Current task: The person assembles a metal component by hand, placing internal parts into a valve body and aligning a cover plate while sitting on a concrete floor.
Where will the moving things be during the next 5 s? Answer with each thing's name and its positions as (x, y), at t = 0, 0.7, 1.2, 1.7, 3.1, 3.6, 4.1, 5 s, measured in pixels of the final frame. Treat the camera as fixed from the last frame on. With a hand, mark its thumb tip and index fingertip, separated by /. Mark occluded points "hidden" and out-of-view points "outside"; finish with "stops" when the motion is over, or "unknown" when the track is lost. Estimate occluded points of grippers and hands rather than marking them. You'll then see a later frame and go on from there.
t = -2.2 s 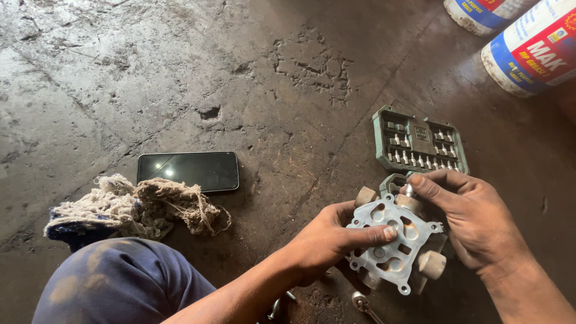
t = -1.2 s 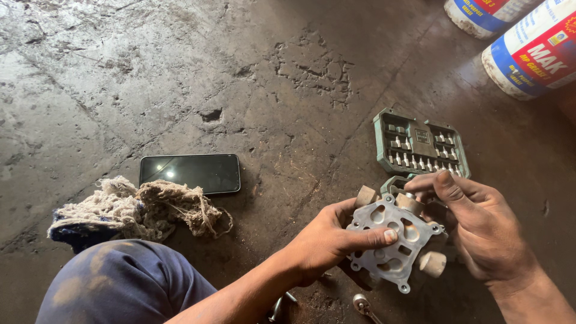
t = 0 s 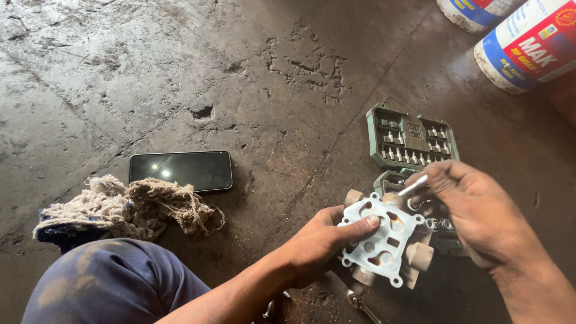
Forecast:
cast metal valve body: (385, 239) (328, 184) (322, 181) (320, 180) (301, 164) (297, 162) (298, 159) (320, 154)
slim steel tool bit: (413, 186) (377, 197) (350, 209) (349, 216) (357, 210) (353, 214) stops
left hand: (372, 222)/(376, 227) (307, 180)/(328, 189) (294, 179)/(319, 182) (297, 174)/(326, 175) (320, 161)/(306, 165) (312, 158)/(302, 162) (314, 161)/(303, 160) (306, 162)/(323, 154)
right hand: (432, 172)/(416, 185) (403, 207)/(399, 197) (368, 230)/(360, 214) (361, 228)/(353, 213) (376, 216)/(371, 206) (367, 215)/(366, 210) stops

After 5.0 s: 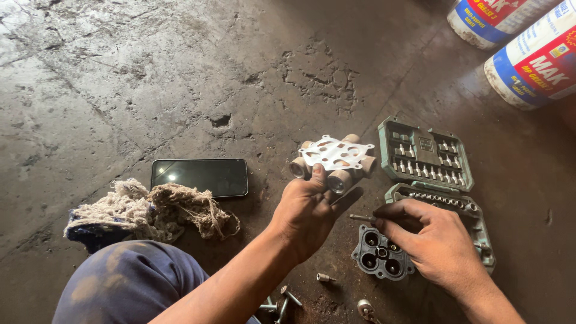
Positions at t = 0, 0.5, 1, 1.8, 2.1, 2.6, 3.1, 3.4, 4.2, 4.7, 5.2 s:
cast metal valve body: (334, 159) (323, 162) (314, 163) (317, 148) (315, 152) (318, 177) (308, 166) (328, 176) (368, 215) (367, 226) (370, 224)
slim steel tool bit: (363, 218) (359, 220) (358, 221) (358, 222) (358, 223) (365, 226) (360, 227) (367, 221) (465, 229) (446, 257) (429, 260)
left hand: (320, 167)/(336, 160) (307, 158)/(330, 156) (285, 164)/(309, 160) (286, 142)/(340, 151) (325, 166)/(334, 182) (331, 182)/(328, 226) (326, 175)/(323, 211) (338, 180)/(351, 200) (343, 177)/(379, 197) (348, 189)/(385, 209) (350, 189)/(384, 210)
right hand: (377, 221)/(377, 214) (373, 222)/(375, 215) (372, 223)/(373, 216) (369, 226)/(368, 217) (370, 227)/(370, 218) (366, 230)/(367, 219) (364, 229)/(366, 218) (371, 225)/(373, 215) (525, 241)/(534, 220) (503, 266)/(523, 243) (491, 294)/(474, 264)

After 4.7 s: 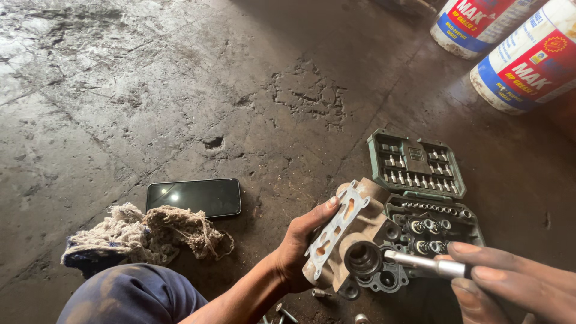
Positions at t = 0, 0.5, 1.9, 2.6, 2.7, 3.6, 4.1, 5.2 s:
cast metal valve body: (351, 236) (355, 233) (358, 227) (339, 198) (337, 193) (356, 197) (342, 198) (341, 212)
slim steel tool bit: (426, 263) (414, 267) hidden hidden hidden (378, 221) (349, 252) (394, 248)
left hand: (330, 200)/(369, 218) (333, 200)/(369, 219) (334, 196)/(371, 215) (317, 180)/(330, 186) (319, 177)/(328, 176) (351, 207)/(336, 200) (327, 172)/(336, 183) (315, 175)/(344, 190)
right hand: (480, 269)/(495, 245) (474, 297)/(456, 268) (387, 284)/(386, 252) (394, 249)/(389, 237) (394, 237)/(393, 215) (388, 211)/(364, 228) (340, 243)/(336, 239) (418, 270)/(426, 256)

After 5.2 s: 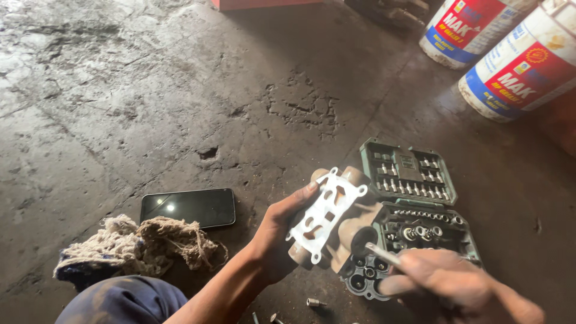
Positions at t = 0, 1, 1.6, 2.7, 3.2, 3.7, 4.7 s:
cast metal valve body: (335, 221) (339, 230) (335, 218) (328, 210) (336, 226) (339, 233) (337, 232)
slim steel tool bit: (385, 255) (387, 254) hidden (381, 209) (377, 239) hidden hidden
left hand: (310, 184)/(338, 199) (320, 197)/(348, 215) (312, 189)/(339, 217) (303, 182)/(333, 198) (318, 194)/(348, 212) (321, 201)/(350, 224) (317, 202)/(353, 223)
right hand: (408, 276)/(416, 263) (402, 260)/(397, 250) (386, 231)/(368, 246) (393, 222)/(388, 206) (380, 250)/(393, 240) (371, 259)/(375, 236) (357, 278)/(354, 247)

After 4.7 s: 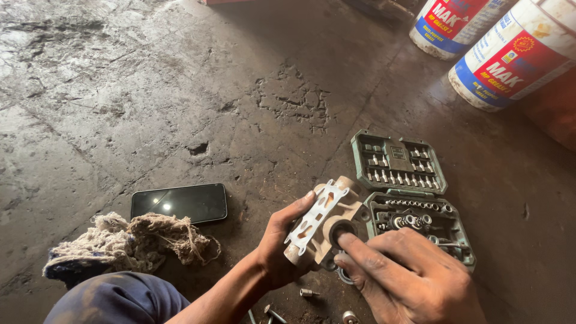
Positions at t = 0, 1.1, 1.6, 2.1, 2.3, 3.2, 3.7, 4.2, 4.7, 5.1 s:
cast metal valve body: (327, 222) (317, 194) (334, 213) (331, 216) (298, 234) (308, 243) (311, 239) (279, 241) (294, 264) (296, 262)
slim steel tool bit: hidden hidden hidden (364, 216) (337, 231) (346, 248) (354, 234) (354, 220) (355, 228) (348, 233)
left hand: (306, 193)/(342, 212) (295, 181)/(304, 197) (328, 223)/(310, 228) (298, 188)/(317, 185) (271, 181)/(306, 198) (283, 183)/(307, 208) (286, 182)/(306, 210) (255, 176)/(307, 168) (297, 186)/(324, 222) (300, 181)/(315, 182)
right hand: (345, 265)/(341, 234) (374, 204)/(357, 209) (341, 236)/(332, 230) (381, 213)/(380, 211) (359, 231)/(361, 220) (359, 260)/(377, 229) (361, 251)/(373, 222) (365, 225)/(374, 203) (373, 217)/(372, 207) (369, 219)/(369, 209)

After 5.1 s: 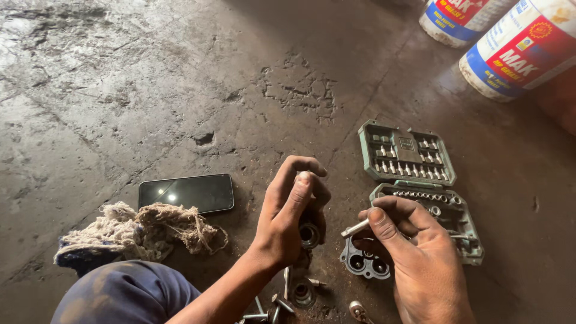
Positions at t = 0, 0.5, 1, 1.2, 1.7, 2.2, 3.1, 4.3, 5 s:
cast metal valve body: (303, 257) (303, 257) (303, 261) (310, 270) (302, 259) (306, 258) (315, 262) (291, 231) (337, 249)
slim steel tool bit: (356, 228) (355, 234) (361, 247) (351, 275) outside (328, 301) (332, 248) (334, 240) (351, 221)
left hand: (308, 174)/(323, 175) (297, 175)/(314, 172) (298, 173)/(318, 175) (305, 180)/(322, 187) (295, 172)/(310, 180) (306, 185)/(315, 180) (319, 192)/(324, 183) (263, 154)/(288, 157) (283, 177)/(292, 190)
right hand: (378, 213)/(377, 203) (373, 217)/(366, 214) (362, 240)/(351, 219) (350, 240)/(333, 230) (341, 311)/(355, 300) (351, 294)/(349, 291) (329, 257)/(328, 238) (347, 232)/(341, 241) (341, 234)/(355, 237)

